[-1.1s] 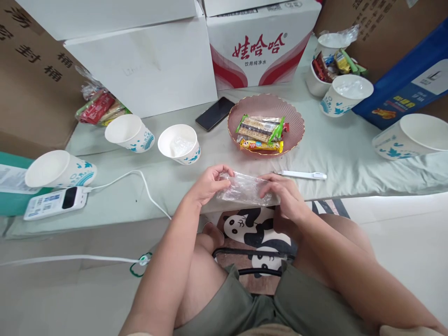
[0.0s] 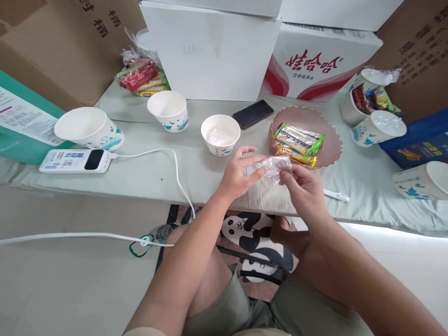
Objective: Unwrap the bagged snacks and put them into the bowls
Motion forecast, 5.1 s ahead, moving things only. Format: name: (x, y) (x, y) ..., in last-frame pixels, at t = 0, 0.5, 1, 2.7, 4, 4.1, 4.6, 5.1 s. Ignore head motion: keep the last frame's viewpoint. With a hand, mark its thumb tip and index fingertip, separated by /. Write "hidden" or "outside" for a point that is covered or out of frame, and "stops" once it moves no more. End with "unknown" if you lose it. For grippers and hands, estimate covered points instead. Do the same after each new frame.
small clear plastic wrap: (273, 168) (273, 184) (277, 182) (221, 136) stops
white utility knife: (335, 195) (335, 195) (335, 195) hidden (313, 187) (313, 187) (323, 187) (304, 178)
left hand: (268, 168)/(267, 162) (275, 163)/(271, 169) (282, 164)/(272, 166) (191, 144)/(194, 156) (288, 151)/(285, 161) (288, 150)/(285, 161) (281, 146)/(275, 163) (230, 139)/(231, 162)
right hand: (280, 172)/(276, 173) (279, 176)/(280, 178) (289, 172)/(293, 179) (233, 122)/(230, 131) (329, 191)/(319, 182) (328, 191)/(319, 183) (333, 192)/(325, 188) (301, 183)/(296, 185)

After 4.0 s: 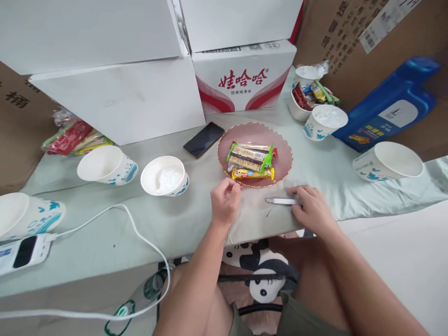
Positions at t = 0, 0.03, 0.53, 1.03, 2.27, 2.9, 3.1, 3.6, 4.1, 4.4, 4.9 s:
white utility knife: (283, 201) (284, 200) (289, 203) (254, 214) hidden (60, 158) (55, 154) (12, 190) (205, 213) (273, 222) (269, 207)
bunch of red, brown and green snack bars: (68, 137) (68, 137) (68, 137) (68, 137) hidden (74, 161) (67, 156) (76, 164) (246, 216) (244, 212) (250, 203)
large clear plastic wrap: (66, 133) (66, 133) (66, 133) (66, 133) hidden (74, 162) (68, 157) (83, 164) (245, 213) (244, 211) (249, 205)
left hand: (238, 183)/(239, 193) (237, 182)/(239, 193) (229, 180)/(229, 199) (164, 198)/(174, 221) (61, 208)/(80, 207) (55, 218)/(73, 217) (55, 219)/(71, 217) (45, 223)/(65, 221) (201, 226)/(197, 209) (238, 206)/(229, 195) (236, 206)/(236, 208)
right hand: (297, 203)/(287, 195) (297, 203)/(287, 195) (298, 207)/(290, 205) (256, 219)/(252, 221) unknown

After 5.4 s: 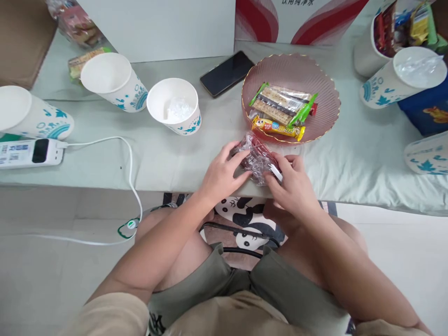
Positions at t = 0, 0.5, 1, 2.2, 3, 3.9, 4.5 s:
white utility knife: (276, 172) (294, 169) (265, 162) (327, 167) (349, 175) stops
bunch of red, brown and green snack bars: (258, 159) (267, 160) (260, 159) (267, 164) (264, 162) (265, 163) (261, 161)
large clear plastic wrap: (257, 161) (265, 163) (259, 164) (266, 166) (267, 162) stops
left hand: (248, 171)/(252, 152) (255, 169)/(254, 159) (255, 169)/(253, 159) (246, 160)/(240, 146) (224, 151)/(224, 153) (234, 152)/(236, 155) (225, 141)/(223, 136)
right hand: (265, 173)/(267, 155) (289, 170)/(288, 167) (277, 175)/(266, 173) (340, 177)/(334, 168) (314, 175)/(308, 176) (297, 181)/(293, 172) (323, 176)/(306, 166)

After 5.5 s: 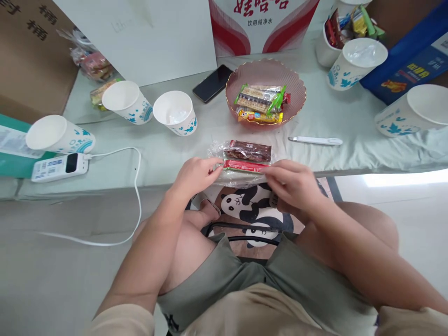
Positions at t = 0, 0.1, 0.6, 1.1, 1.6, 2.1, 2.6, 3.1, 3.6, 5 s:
bunch of red, brown and green snack bars: (246, 156) (246, 156) (242, 155) (256, 143) (267, 151) (312, 138) (326, 70) (255, 94) stops
large clear plastic wrap: (243, 163) (242, 163) (226, 169) (227, 153) (223, 145) (236, 150) (234, 150) (235, 150) (242, 158) (254, 161)
left hand: (219, 167)/(222, 167) (220, 162)/(222, 158) (218, 142)/(218, 148) (215, 117)/(223, 129) (200, 112)/(213, 122) (200, 116)/(204, 128) (201, 119)/(200, 130) (196, 120)/(195, 132) (212, 134)/(205, 140) (221, 125)/(222, 132)
right hand: (265, 173)/(255, 174) (249, 174)/(237, 174) (249, 168)/(249, 143) (243, 160)/(247, 143) (254, 150)/(248, 150) (299, 127)/(280, 127) (289, 93)/(299, 70) (267, 147)/(273, 133) (285, 139)/(283, 142) (294, 132)/(291, 136)

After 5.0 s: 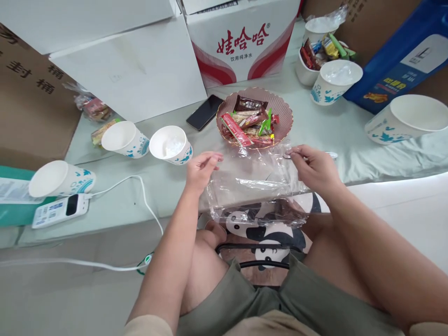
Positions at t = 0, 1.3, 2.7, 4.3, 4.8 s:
large clear plastic wrap: (253, 187) (248, 177) (260, 187) (249, 183) (244, 178)
left hand: (217, 156)/(219, 160) (208, 151)/(205, 153) (220, 159)/(214, 159) (204, 153)/(201, 155) (201, 150)/(197, 154)
right hand: (289, 154)/(286, 157) (294, 160)/(296, 140) (313, 142)/(313, 152) (293, 156)/(295, 172) (287, 167)/(291, 173)

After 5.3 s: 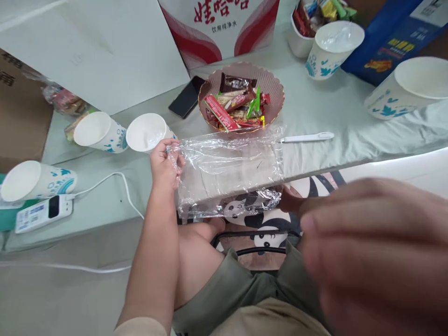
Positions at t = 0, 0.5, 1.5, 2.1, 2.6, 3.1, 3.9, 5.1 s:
large clear plastic wrap: (230, 174) (229, 171) (243, 163) (242, 161) (230, 172) (233, 174) (242, 175) (250, 164)
left hand: (181, 140)/(178, 145) (185, 140)/(181, 143) (181, 144)/(184, 137) (203, 157)/(200, 142) (200, 150)/(189, 135) (198, 150)/(188, 138) (194, 141)/(186, 136) (195, 149)/(192, 152)

